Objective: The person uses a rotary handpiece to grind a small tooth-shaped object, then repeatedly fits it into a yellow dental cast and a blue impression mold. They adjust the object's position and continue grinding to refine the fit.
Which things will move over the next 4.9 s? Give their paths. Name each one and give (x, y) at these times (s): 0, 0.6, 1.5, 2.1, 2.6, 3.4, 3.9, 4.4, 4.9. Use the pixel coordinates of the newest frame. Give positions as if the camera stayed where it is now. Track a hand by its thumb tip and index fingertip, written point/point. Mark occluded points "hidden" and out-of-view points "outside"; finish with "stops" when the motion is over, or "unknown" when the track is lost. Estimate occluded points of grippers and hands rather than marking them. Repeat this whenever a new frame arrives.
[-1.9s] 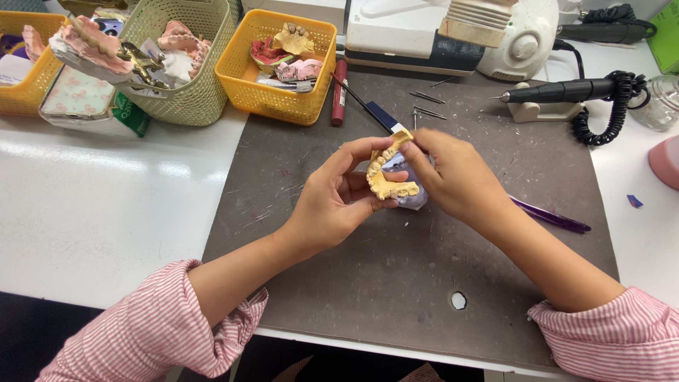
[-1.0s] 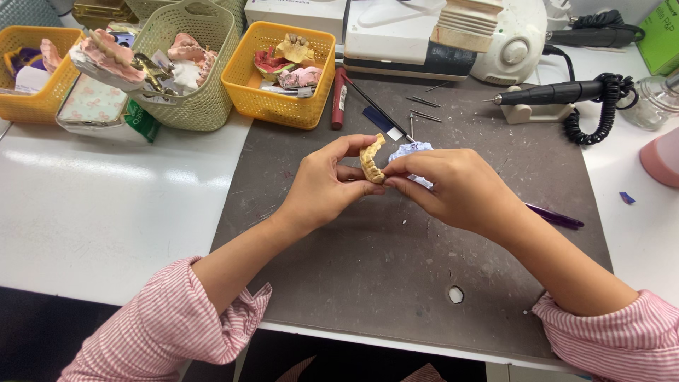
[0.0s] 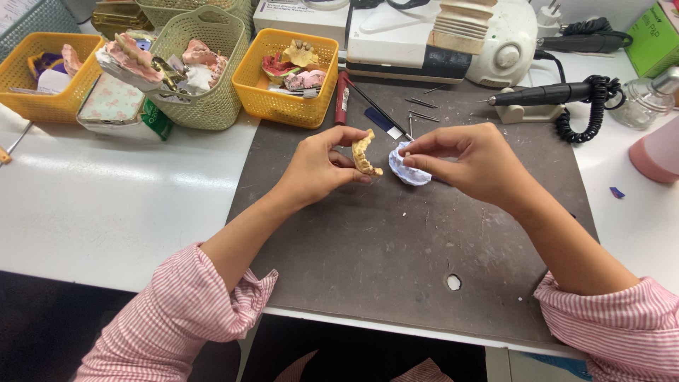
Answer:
small tooth-shaped crown: (406, 155) (378, 162) (406, 216) (424, 251) (424, 240) (424, 224) (438, 192) (425, 200) (424, 212)
black rotary handpiece: (541, 95) (541, 95) (543, 95) (557, 59) (561, 64) (561, 64) (628, 48) (568, 227) (538, 253)
left hand: (367, 179)/(368, 136) (377, 167)/(384, 165) (421, 250)/(430, 253) (420, 253)/(425, 253) (423, 234)/(432, 237) (417, 229)/(434, 217) (431, 201)/(439, 187) (423, 208)/(425, 198) (421, 218)/(421, 207)
right hand: (412, 163)/(407, 151) (387, 174)/(384, 162) (530, 85)/(528, 102) (559, 54)/(521, 63) (568, 53)/(520, 68) (569, 45)/(519, 65) (609, 46)/(593, 46) (509, 211)/(505, 184) (468, 230)/(468, 201)

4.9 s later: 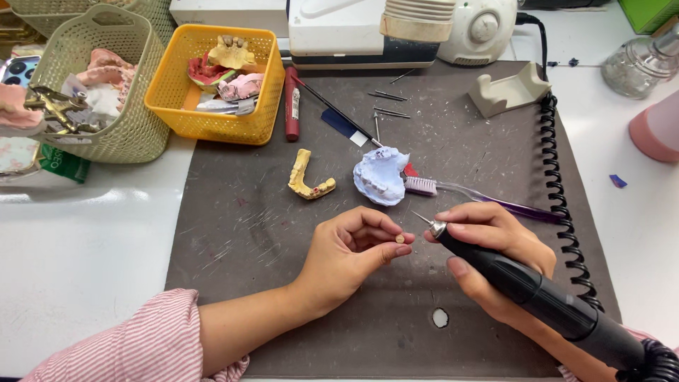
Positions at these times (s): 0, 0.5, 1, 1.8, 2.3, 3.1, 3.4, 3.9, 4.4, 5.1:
black rotary handpiece: (536, 294) (528, 311) (517, 309) (516, 309) (516, 313) (542, 288) (539, 248) (537, 247) (535, 260) (536, 260)
left hand: (396, 247)/(396, 232) (395, 245)/(398, 232) (395, 245)/(399, 232) (396, 244)/(399, 230) (394, 244)/(398, 231) (393, 239)/(401, 225) (388, 230)/(398, 210) (392, 234)/(398, 225) stops
right hand: (452, 259)/(448, 228) (430, 269)/(449, 249) (420, 263)/(436, 247) (418, 262)/(433, 246) (418, 266)/(434, 250) (448, 254)/(457, 237) (455, 240)/(458, 223) (448, 243)/(452, 225) (441, 250)/(445, 230) (441, 251)/(445, 232)

